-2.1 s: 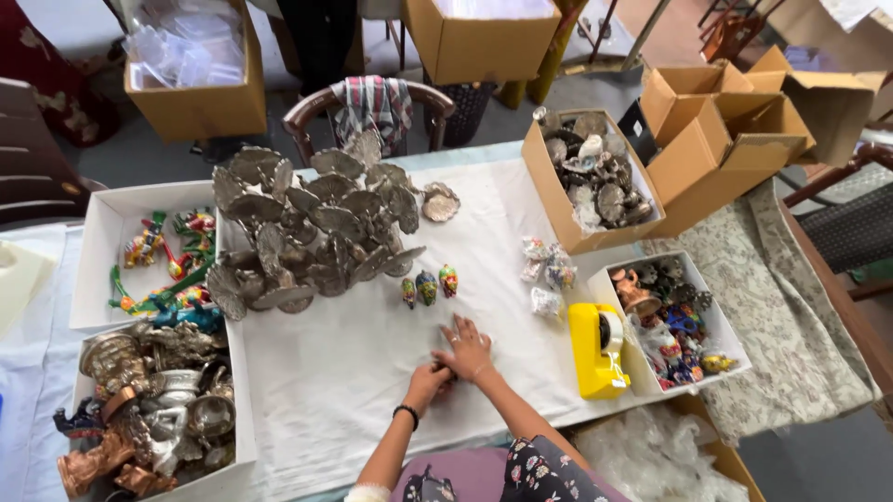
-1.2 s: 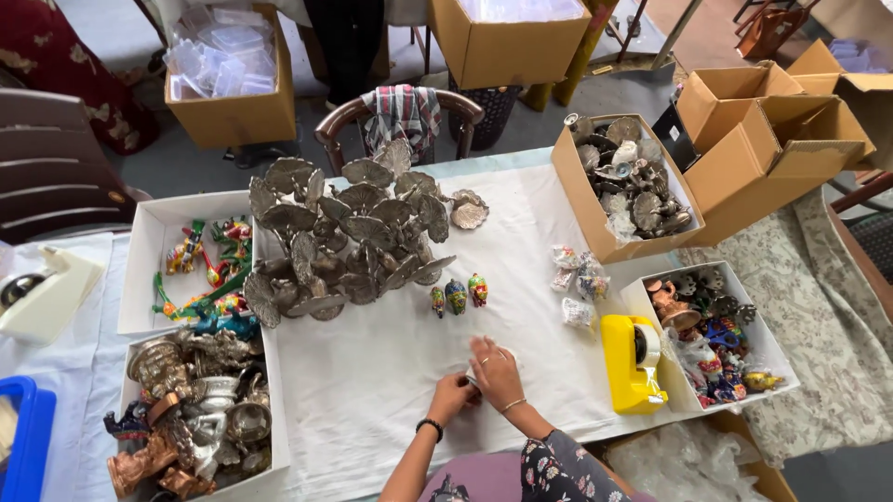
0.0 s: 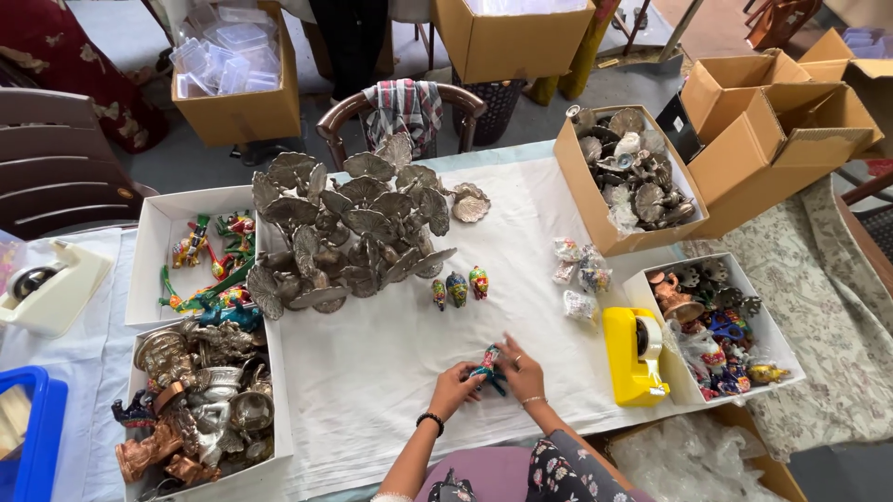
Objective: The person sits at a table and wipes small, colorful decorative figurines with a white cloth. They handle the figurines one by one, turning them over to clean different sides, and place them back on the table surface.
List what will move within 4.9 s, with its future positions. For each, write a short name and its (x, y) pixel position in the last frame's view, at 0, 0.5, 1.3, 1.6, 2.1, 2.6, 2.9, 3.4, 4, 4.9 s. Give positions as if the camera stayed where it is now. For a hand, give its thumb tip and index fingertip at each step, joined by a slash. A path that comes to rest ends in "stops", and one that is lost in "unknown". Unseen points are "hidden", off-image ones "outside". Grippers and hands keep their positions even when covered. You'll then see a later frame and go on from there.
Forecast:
teal painted elephant figurine: (488, 368) (484, 375) (455, 360) (459, 362) (453, 364) (453, 367) (458, 364) (466, 362) stops
small white cloth: (502, 353) (492, 358) hidden hidden hidden (459, 349) (464, 343) (468, 336) stops
left hand: (482, 376)/(480, 369) (480, 373)/(480, 366) (460, 357)/(459, 353) stops
right hand: (498, 364)/(494, 347) (489, 366)/(481, 359) (467, 353)/(455, 346) (467, 354)/(459, 350) (466, 354)/(457, 340) (463, 352)/(458, 343) (464, 349)/(462, 348) (469, 344)/(467, 340) (474, 345)/(470, 341) (474, 347)/(466, 334)

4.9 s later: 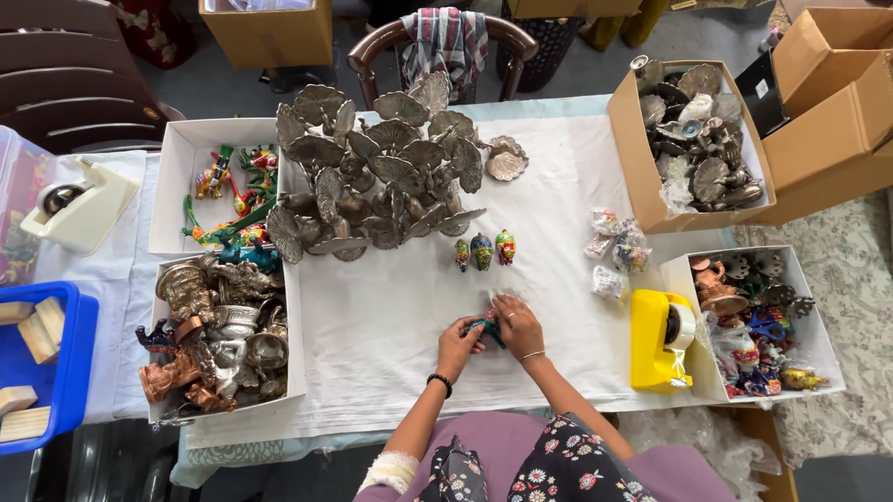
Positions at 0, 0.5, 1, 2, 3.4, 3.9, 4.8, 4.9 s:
teal painted elephant figurine: (486, 326) (499, 316) (512, 329) (508, 336) (508, 336) (510, 333) (507, 354) (506, 348)
small white cloth: (493, 305) (511, 325) (514, 317) hidden hidden hidden hidden hidden
left hand: (481, 325)/(480, 318) (493, 320)/(495, 308) (502, 330)/(500, 330) (496, 338)/(494, 337) (497, 341)/(496, 345) (497, 339)/(493, 336) (497, 360)/(497, 363) (497, 354)/(494, 355)
right hand: (496, 316)/(490, 302) (510, 325)/(495, 304) (522, 333)/(509, 320) (529, 340)/(522, 322) (520, 346)/(516, 338) (528, 333)/(523, 322) (528, 364)/(520, 352) (525, 353)/(513, 340)

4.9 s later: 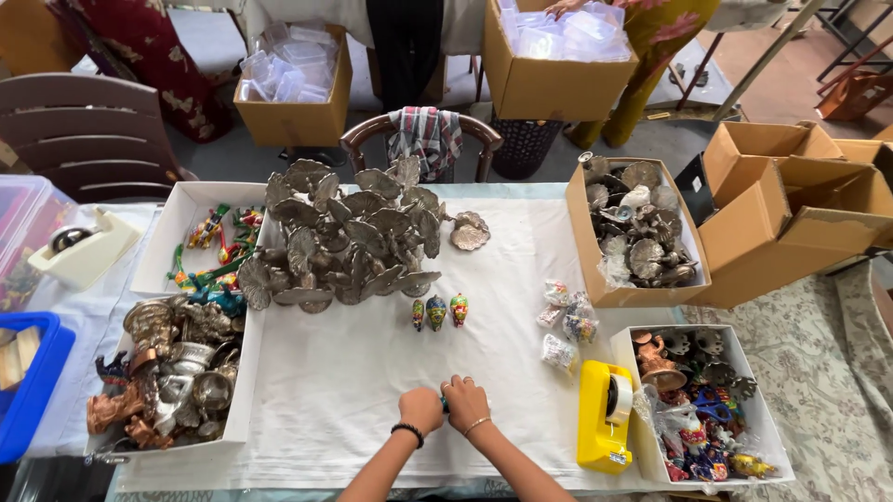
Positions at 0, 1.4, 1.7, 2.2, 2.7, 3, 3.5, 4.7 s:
teal painted elephant figurine: (444, 403) (446, 395) (450, 389) (441, 379) hidden hidden hidden hidden
small white cloth: hidden hidden hidden (460, 382) (434, 358) (439, 359) (447, 360) hidden
left hand: (433, 408)/(431, 409) (432, 400)/(431, 401) (431, 400)/(429, 400) (423, 402)/(422, 402) (426, 394)/(425, 395) (431, 389)/(429, 392) (434, 395)/(432, 399) (434, 397)/(433, 401)
right hand: (456, 407)/(446, 393) (457, 398)/(442, 383) (458, 397)/(454, 370) (460, 393)/(458, 364) (424, 365)/(418, 365) (434, 361)/(423, 361) (427, 364)/(418, 349) (443, 361)/(435, 360)

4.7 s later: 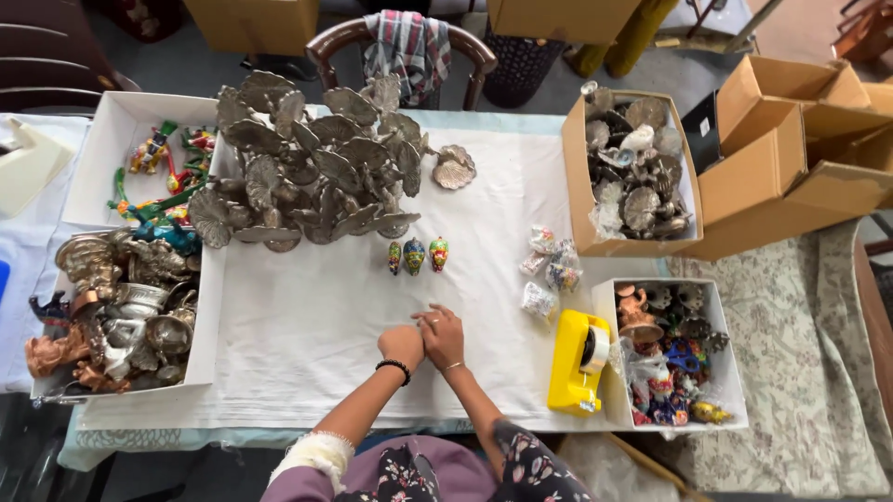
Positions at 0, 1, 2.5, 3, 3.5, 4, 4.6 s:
teal painted elephant figurine: hidden (429, 341) (370, 248) stops
left hand: (412, 343)/(411, 346) (418, 351)/(413, 350) (378, 265)/(376, 277) (374, 276)/(354, 277) (352, 353)/(339, 334) (356, 363)/(346, 347) (334, 333)/(332, 312)
right hand: (424, 312)/(415, 309) (437, 328)/(436, 329) (439, 302)/(450, 312) (438, 302)/(448, 310) (443, 301)/(453, 309) (443, 307)/(452, 313) (447, 321)/(455, 327)

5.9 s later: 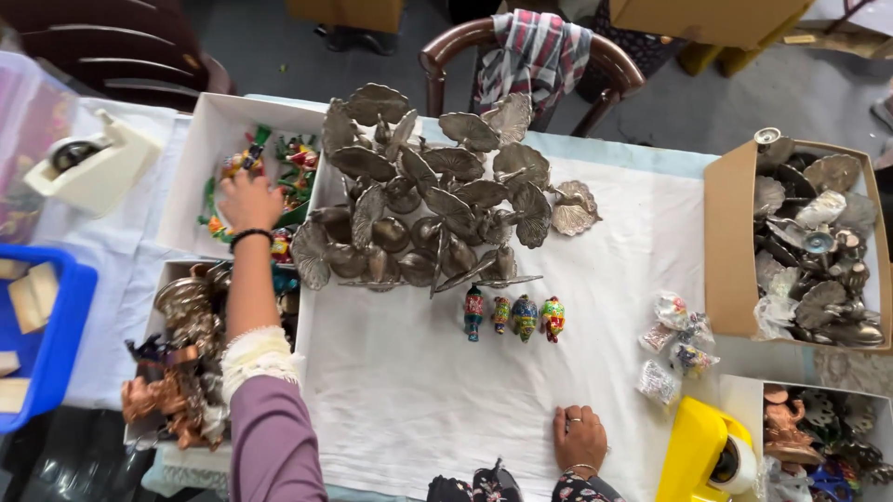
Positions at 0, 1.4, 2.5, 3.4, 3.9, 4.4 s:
red and yellow painted figurine: hidden hidden (376, 332) (521, 392) (513, 407) hidden
left hand: (281, 188)/(269, 182) (309, 170)/(319, 152) (356, 328)/(380, 316) (523, 398)/(518, 380) (519, 401)/(507, 387) (526, 393)/(522, 385)
right hand: (561, 407)/(567, 415) (575, 414)/(581, 420) (571, 413)/(579, 422) (533, 405)/(540, 380) (527, 415)/(530, 393) (538, 404)/(544, 391)

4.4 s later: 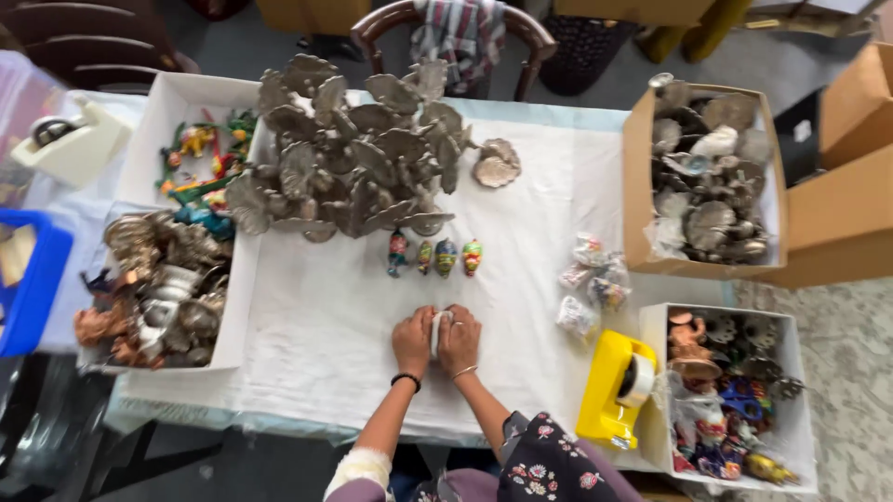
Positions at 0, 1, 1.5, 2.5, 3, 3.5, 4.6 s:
small white cloth: (438, 330) hidden hidden hidden (424, 345) hidden (427, 336)
left hand: (430, 314)/(430, 311) (423, 355)/(419, 328) (416, 348)/(412, 322) (415, 352)/(416, 331) (413, 346)/(404, 315) stops
right hand: (442, 323)/(448, 313) (422, 330)/(428, 308) (416, 339)/(417, 308) (410, 344)/(410, 316) (430, 339)/(424, 317) (411, 347)/(401, 332) (435, 327)/(444, 307)

